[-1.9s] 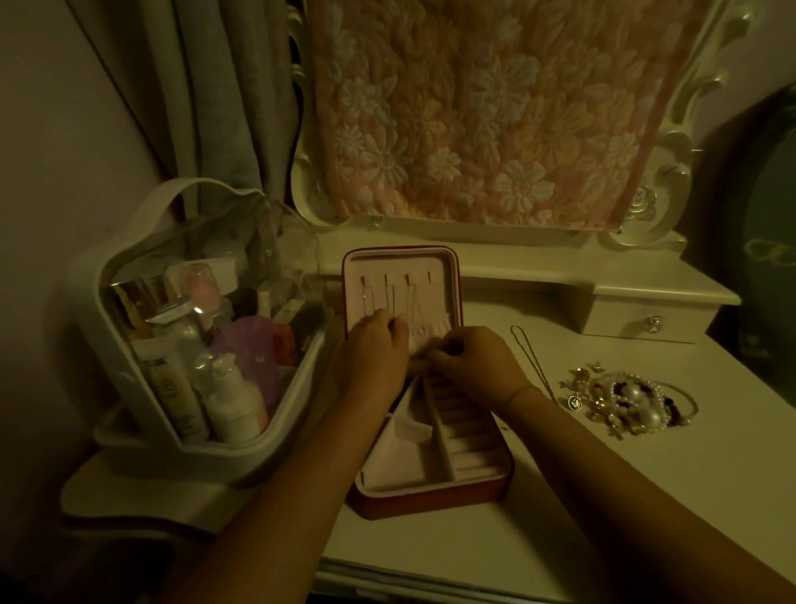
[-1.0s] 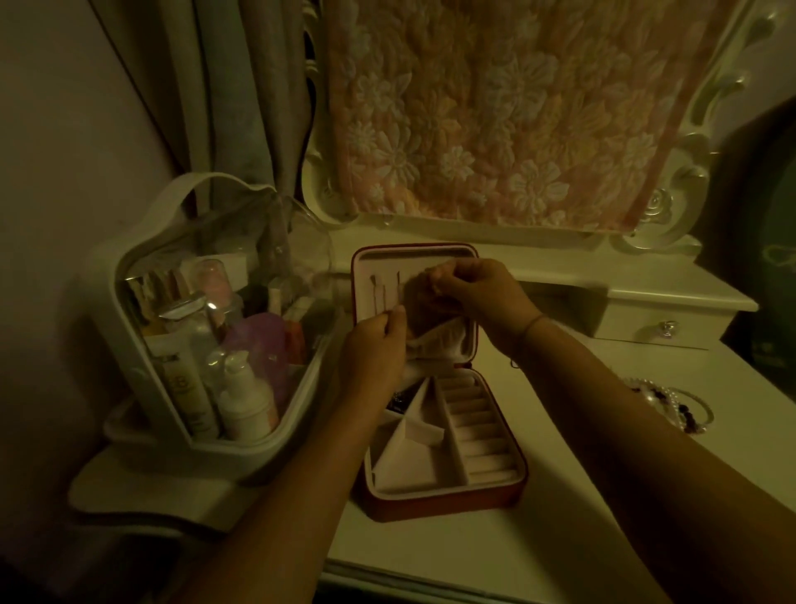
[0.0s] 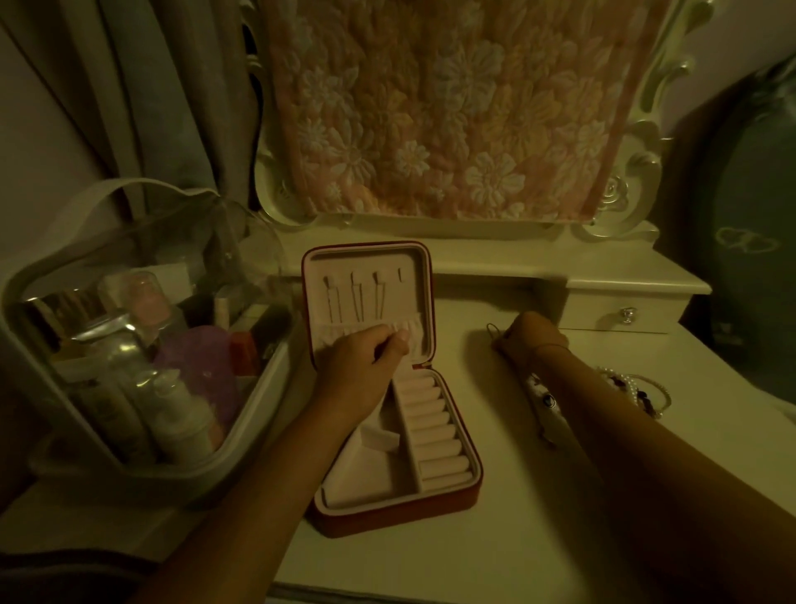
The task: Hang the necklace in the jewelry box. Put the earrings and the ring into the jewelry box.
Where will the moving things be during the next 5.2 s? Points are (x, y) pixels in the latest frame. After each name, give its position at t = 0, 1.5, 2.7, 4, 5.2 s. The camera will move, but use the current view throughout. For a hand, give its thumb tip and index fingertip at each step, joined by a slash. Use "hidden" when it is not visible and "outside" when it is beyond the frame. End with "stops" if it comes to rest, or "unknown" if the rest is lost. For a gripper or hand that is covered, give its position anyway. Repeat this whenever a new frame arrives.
dark chain necklace: (496, 334) (416, 271) (403, 266) (428, 316) (491, 293)
left hand: (401, 330)/(401, 350) (387, 260)/(389, 274) (382, 255)/(379, 271) (396, 320)/(392, 311) (381, 315)/(381, 323)
right hand: (492, 336)/(506, 349) (424, 262)/(436, 276) (417, 253)/(430, 267) (446, 343)/(435, 352) (429, 302)/(434, 293)

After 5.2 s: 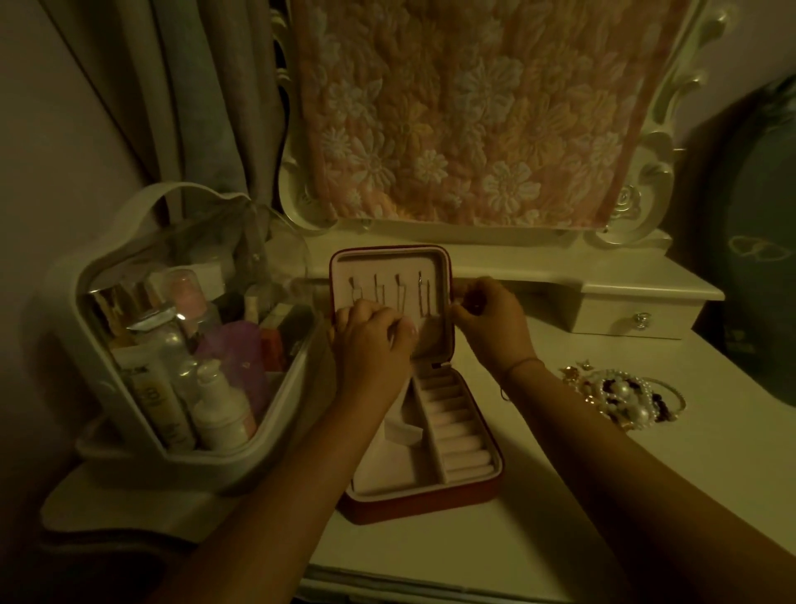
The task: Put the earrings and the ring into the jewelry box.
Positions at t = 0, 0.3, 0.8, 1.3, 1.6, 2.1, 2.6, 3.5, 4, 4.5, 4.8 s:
red jewelry box: (413, 389) (410, 388) (416, 387) (486, 377) (485, 375) (482, 373) (484, 372) (481, 370) (484, 370) (497, 386) (497, 386)
coiled pearl strand: (624, 395) (624, 395) (624, 395) (624, 395) (624, 396) (625, 399) (625, 387) (640, 359) (627, 361) (515, 374) (482, 420)
left hand: (404, 315)/(403, 324) (382, 342)/(379, 327) (384, 395)/(376, 350) (445, 386)/(443, 352) (439, 360)/(423, 342) (428, 334)/(435, 333) (426, 333)/(436, 335) (430, 334)/(433, 335) (427, 328)/(409, 311) (515, 346)/(519, 312) (479, 395)/(485, 374)
right hand: (449, 304)/(453, 295) (442, 370)/(440, 353) (474, 405)/(465, 372) (544, 404)/(534, 373) (580, 374)/(564, 359) (630, 367)/(637, 368) (626, 356)/(628, 367) (670, 327)/(647, 324) (652, 332)/(632, 334) (532, 327)/(519, 337) (497, 388)/(493, 380)

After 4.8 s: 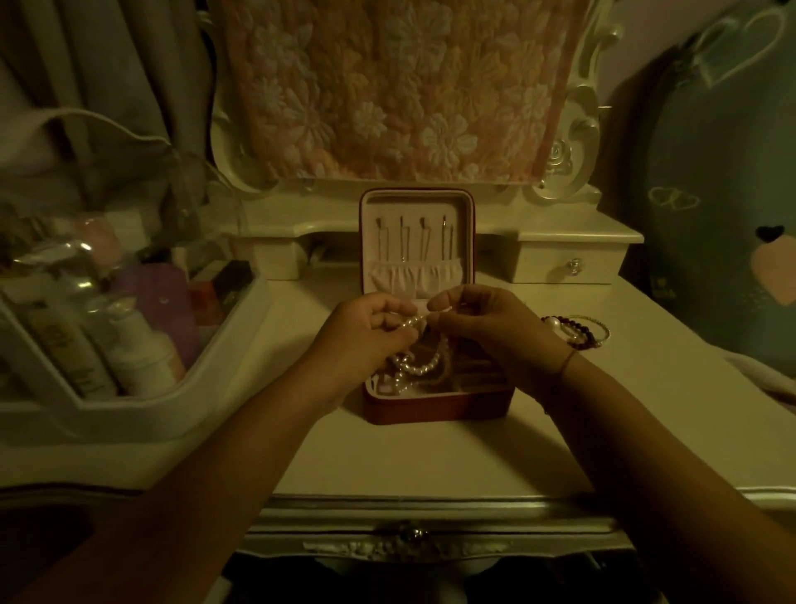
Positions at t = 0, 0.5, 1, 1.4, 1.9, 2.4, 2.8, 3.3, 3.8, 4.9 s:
coiled pearl strand: (419, 350) (415, 379) stops
pale bead bracelet with charm: (542, 333) (542, 333) (542, 333) (542, 333) (525, 326) (516, 314) (502, 297) (416, 366) (418, 380) (418, 380)
dark red bead bracelet: (567, 331) (567, 331) (567, 331) (567, 331) (567, 331) (567, 331) (567, 331) (567, 331) (567, 331) (532, 294)
left hand: (415, 326)/(420, 305) (404, 333)/(413, 319) (380, 301)/(386, 295) (369, 280)/(345, 268) (381, 305)/(378, 282) stops
right hand: (431, 317)/(428, 311) (438, 338)/(435, 340) (454, 321)/(447, 325) (561, 298)/(554, 292) (495, 327)/(497, 321) (517, 291)/(515, 292) (509, 271)/(503, 271) (415, 337)/(413, 340) (445, 320)/(435, 317) (538, 269)/(534, 267)

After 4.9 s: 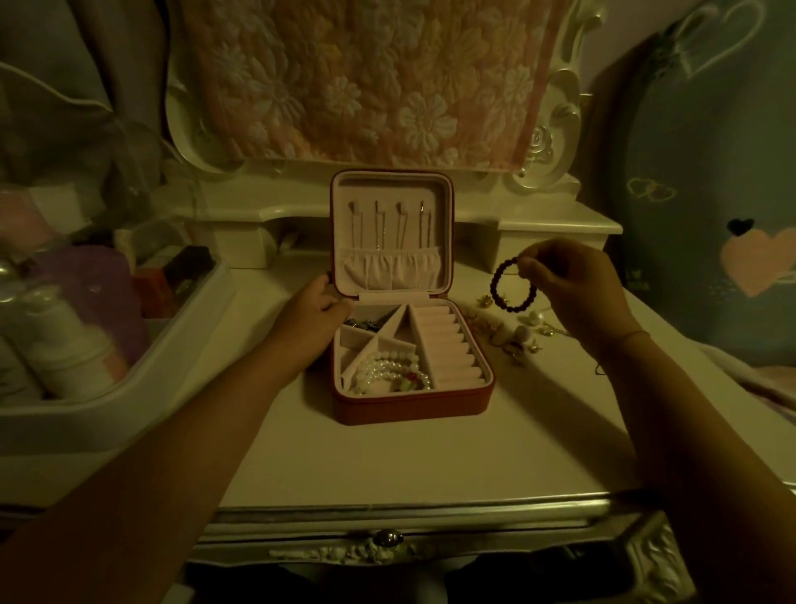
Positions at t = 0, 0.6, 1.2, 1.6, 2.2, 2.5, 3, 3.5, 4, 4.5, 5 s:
dark red bead bracelet: (514, 285) (398, 361) (394, 369) stops
large pearl earring: (536, 318) (536, 318) (536, 318) (536, 318) (534, 301) (459, 275) (415, 302) (422, 303) (423, 309) stops
large pearl earring: (524, 334) (524, 334) (524, 334) (524, 334) (524, 334) (524, 334) (524, 330) (524, 327) (524, 324) (513, 288) (447, 298)
right hand: (520, 258)/(515, 257) (403, 324)/(395, 317) (494, 273)/(482, 271) (573, 311)/(581, 316) (537, 299)/(530, 289) (462, 273)/(455, 259) (422, 301)/(413, 290) (434, 292)/(421, 280) (523, 319)/(512, 305) (509, 286)/(504, 271) (447, 295)/(439, 286)

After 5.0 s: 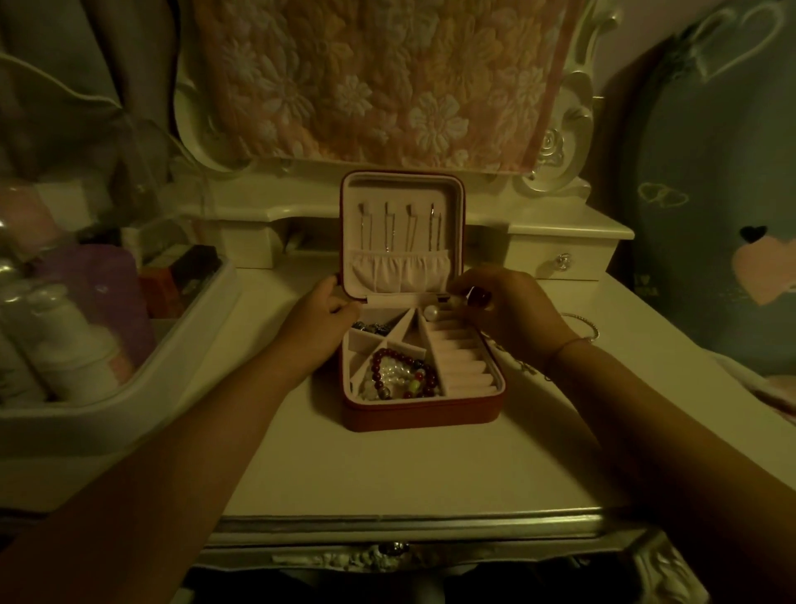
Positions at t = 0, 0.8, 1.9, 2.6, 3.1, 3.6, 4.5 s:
silver beaded bangle: (573, 329) (573, 329) (573, 325) (540, 288) (396, 369) (387, 374) (398, 376)
right hand: (456, 299)/(447, 290) (447, 312)/(437, 301) (590, 307)/(595, 323) (571, 283)/(560, 283) (415, 344)/(413, 340) (384, 370)/(353, 344) (377, 432)/(365, 373)

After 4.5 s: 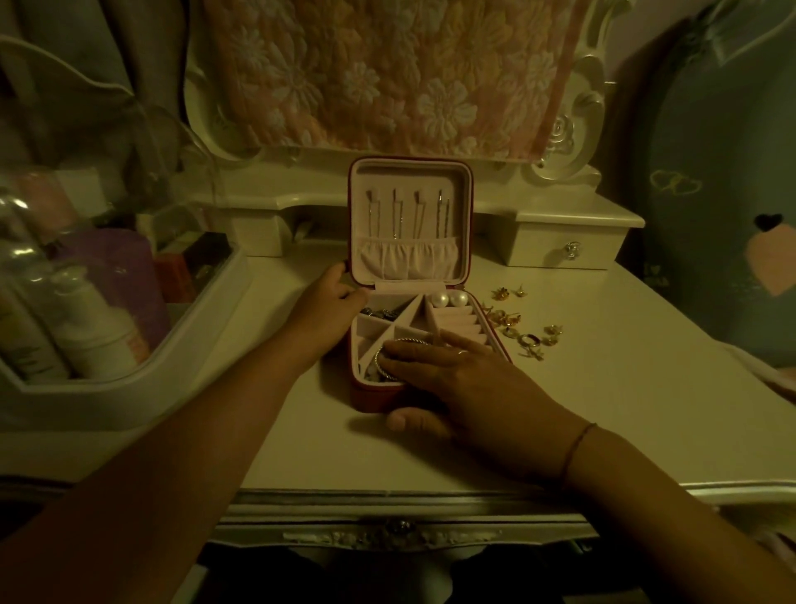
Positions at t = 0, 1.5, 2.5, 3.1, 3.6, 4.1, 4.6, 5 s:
small gold earring: hidden (492, 293) (444, 309) stops
left hand: (368, 284)/(361, 262) (358, 238)/(368, 253) (361, 242)/(374, 258) stops
right hand: (385, 411)/(374, 356) (491, 283)/(488, 280) (447, 304)/(441, 292) (455, 309)/(444, 298) (455, 311)/(443, 305) (538, 290)/(528, 286) (502, 283)/(505, 273) (496, 287)/(499, 282)

